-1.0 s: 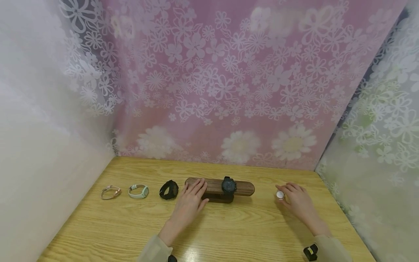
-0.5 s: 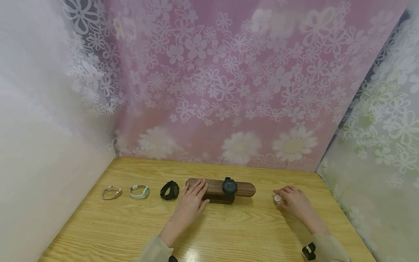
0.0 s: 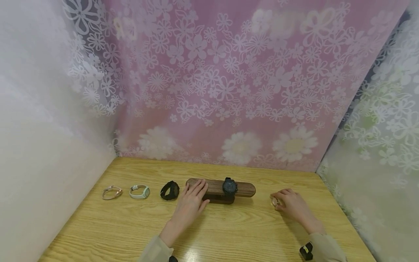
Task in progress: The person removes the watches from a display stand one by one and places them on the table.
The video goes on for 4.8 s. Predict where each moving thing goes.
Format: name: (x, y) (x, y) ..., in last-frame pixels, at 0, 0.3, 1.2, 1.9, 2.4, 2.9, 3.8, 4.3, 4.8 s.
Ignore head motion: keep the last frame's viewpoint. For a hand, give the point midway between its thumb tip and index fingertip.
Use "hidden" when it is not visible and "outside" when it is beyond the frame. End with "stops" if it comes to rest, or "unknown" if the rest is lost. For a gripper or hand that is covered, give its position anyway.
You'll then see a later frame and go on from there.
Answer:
black watch with round dark dial: (230, 187) (230, 187) (230, 187) (230, 187) (230, 187) (229, 187) (241, 188) (247, 188) (250, 188)
right hand: (277, 201) (276, 200) (275, 192) (255, 185) (237, 184) (230, 186) (241, 187) (248, 188) (251, 188)

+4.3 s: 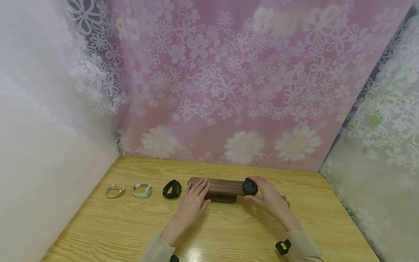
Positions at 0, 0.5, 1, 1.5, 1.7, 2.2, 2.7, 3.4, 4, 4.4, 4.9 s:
black watch with round dark dial: (249, 187) (252, 187) (258, 189) (269, 189) (277, 188) (296, 189) (309, 194) (305, 198) (301, 200) stops
right hand: (250, 187) (253, 188) (260, 189) (271, 188) (279, 188) (297, 189) (310, 194) (307, 199) (303, 200) stops

